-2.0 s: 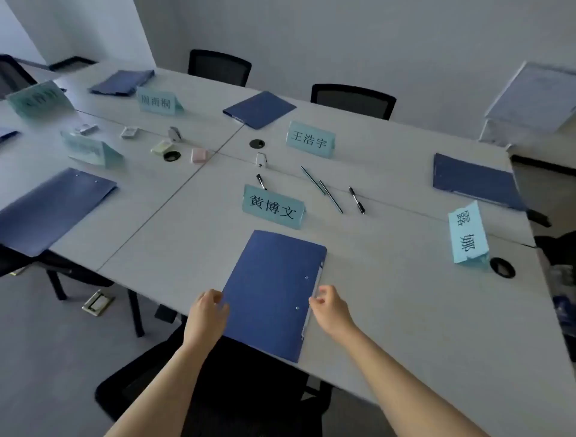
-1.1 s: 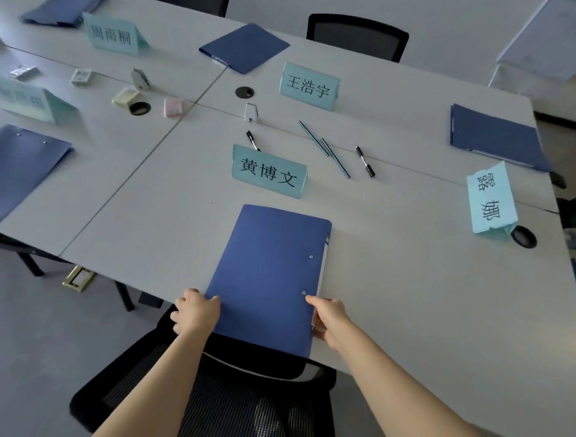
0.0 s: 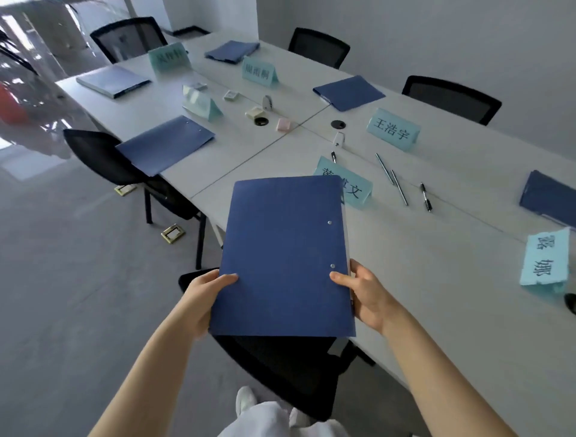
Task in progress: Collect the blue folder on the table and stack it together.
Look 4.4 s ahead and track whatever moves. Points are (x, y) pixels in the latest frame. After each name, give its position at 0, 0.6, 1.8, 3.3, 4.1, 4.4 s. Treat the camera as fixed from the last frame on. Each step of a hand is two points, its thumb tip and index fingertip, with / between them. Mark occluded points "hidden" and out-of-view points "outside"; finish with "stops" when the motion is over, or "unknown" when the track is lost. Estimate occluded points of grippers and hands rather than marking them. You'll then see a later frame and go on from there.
blue folder: (284, 255) (93, 268) outside (44, 118) (18, 110) outside
blue folder: (167, 144) (167, 144) (167, 144) (167, 141) (97, 104) (45, 112)
left hand: (240, 278)/(243, 277) (42, 282)/(66, 284) outside (26, 112)/(38, 120) outside/(14, 109) outside
right hand: (328, 275)/(325, 263) (144, 265)/(143, 254) (58, 166)/(62, 168) (148, 152)/(155, 151) (97, 109)/(97, 102) (60, 104)/(55, 97)

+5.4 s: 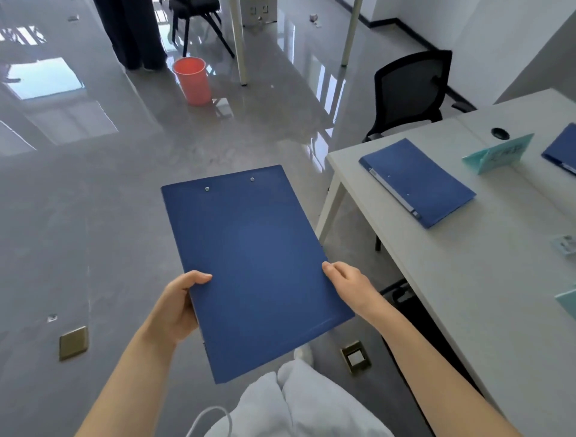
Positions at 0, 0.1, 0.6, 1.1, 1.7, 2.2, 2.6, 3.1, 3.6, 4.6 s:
blue folder: (254, 268) (256, 243) (289, 142) (293, 85) (298, 50) (320, 50) (316, 46) (307, 32) (306, 24) outside
blue folder: (417, 181) (417, 181) (417, 181) (417, 181) (417, 181) (413, 181) (384, 167) (380, 156) (388, 84) (377, 32)
left hand: (213, 276)/(228, 266) (219, 255)/(232, 246) (264, 154)/(267, 157) (275, 96)/(278, 99) (287, 64)/(288, 71) (305, 66)/(306, 72) (305, 59)/(306, 67) (300, 43)/(303, 50) (300, 32)/(303, 40) outside/(349, 6)
right hand: (324, 262)/(320, 279) (324, 241)/(311, 255) (335, 157)/(328, 167) (331, 116)/(325, 130) (370, 142)/(360, 156) (371, 155)/(361, 157) (350, 140)/(321, 141) (350, 119)/(346, 123) (353, 54)/(356, 57) (383, 18)/(384, 22)

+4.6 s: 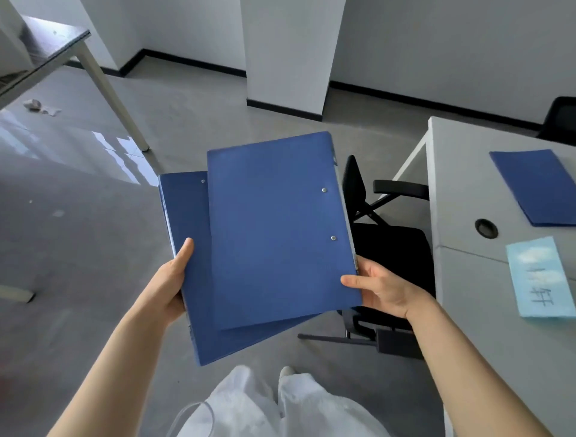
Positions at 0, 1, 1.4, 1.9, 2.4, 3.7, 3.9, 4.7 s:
blue folder: (279, 231) (261, 127) (299, 88) (331, 61) (385, 62) (523, 81) (543, 93) (574, 111)
blue folder: (538, 187) (538, 187) (538, 187) (538, 187) (538, 187) (538, 187) (538, 187) (530, 176)
left hand: (194, 240)/(215, 252) (235, 84)/(240, 94) (280, 44)/(283, 54) (321, 12)/(322, 23) (388, 9)/(387, 21) (549, 33)/(546, 41) (573, 46)/(570, 54) outside
right hand: (340, 280)/(325, 261) (295, 106)/(295, 118) (333, 58)/(331, 57) (358, 31)/(353, 37) (410, 36)/(406, 43) (547, 71)/(539, 67) (562, 100)/(553, 104) (545, 134)/(553, 150)

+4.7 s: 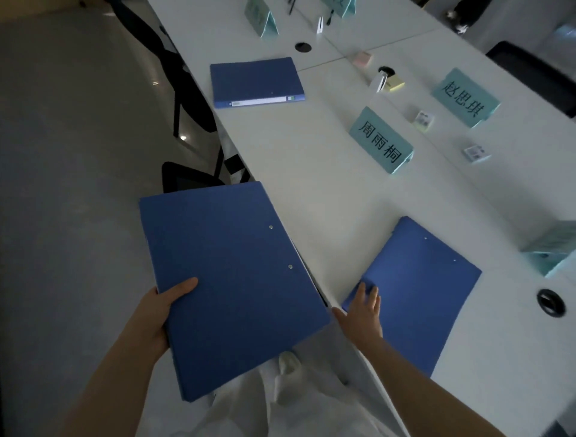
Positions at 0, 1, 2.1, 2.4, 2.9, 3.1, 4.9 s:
blue folder: (232, 284) (198, 283) (171, 269) (130, 293) (44, 310) outside hidden
blue folder: (417, 290) (386, 316) (283, 223) (215, 223) (75, 227) (4, 207) (79, 13)
left hand: (198, 279)/(195, 274) (169, 271)/(176, 262) (160, 246)/(170, 247) (124, 238)/(144, 242) (21, 240)/(40, 245) outside outside/(63, 4)
right hand: (335, 306)/(366, 284) (346, 342)/(340, 343) (279, 300)/(278, 283) (229, 294)/(230, 277) (128, 263)/(132, 280) (128, 206)/(128, 237) (164, 57)/(165, 64)

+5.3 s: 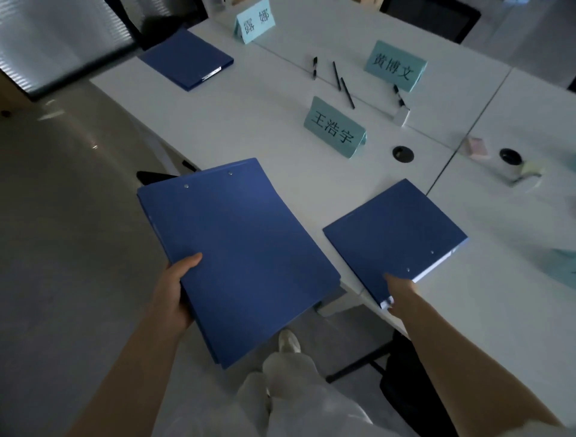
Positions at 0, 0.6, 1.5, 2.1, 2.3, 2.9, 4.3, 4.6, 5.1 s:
blue folder: (230, 275) (249, 228) (231, 229) (27, 258) hidden hidden hidden hidden hidden
blue folder: (395, 240) (394, 240) (335, 172) (145, 203) (85, 223) (29, 212) (34, 57) (56, 40) (81, 31)
blue folder: (185, 59) (185, 59) (185, 59) (185, 59) (185, 59) (185, 59) (185, 59) (185, 57) (191, 69)
right hand: (384, 273)/(389, 284) (379, 264)/(404, 285) (365, 213)/(354, 201) (183, 199)/(183, 188) (114, 210)/(120, 200) (36, 176)/(50, 169) (73, 33)/(79, 46) (120, 42)/(138, 48) (126, 57)/(148, 58)

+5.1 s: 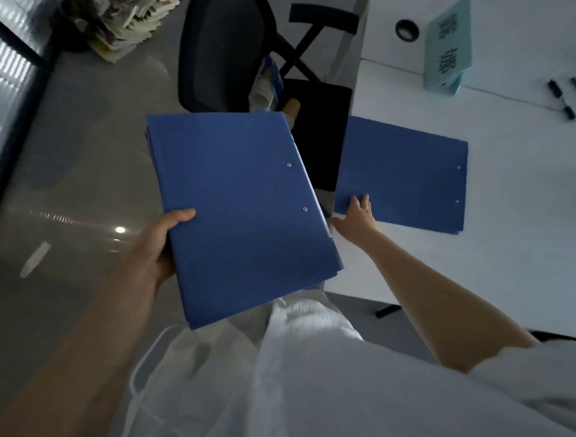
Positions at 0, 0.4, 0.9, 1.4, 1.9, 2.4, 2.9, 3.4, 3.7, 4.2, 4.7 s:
blue folder: (240, 214) (197, 191) (177, 185) (181, 171) (188, 164) (126, 119) (39, 82) hidden hidden hidden hidden
blue folder: (402, 175) (366, 211) (366, 213) (371, 199) (312, 159) (239, 147) (177, 119) (133, 66) (132, 23) outside outside
left hand: (196, 213)/(205, 208) (151, 180)/(162, 180) (131, 169)/(143, 169) (139, 153)/(150, 154) (167, 130)/(179, 139) (154, 115)/(174, 127) (69, 89)/(98, 94) outside/(39, 6) outside outside outside
right hand: (334, 217)/(356, 197) (304, 250)/(319, 240) (315, 234)/(309, 242) (325, 229)/(347, 222) (313, 218)/(326, 191) (296, 180)/(283, 158) (215, 82)/(229, 87) (139, 35)/(162, 21) outside outside outside

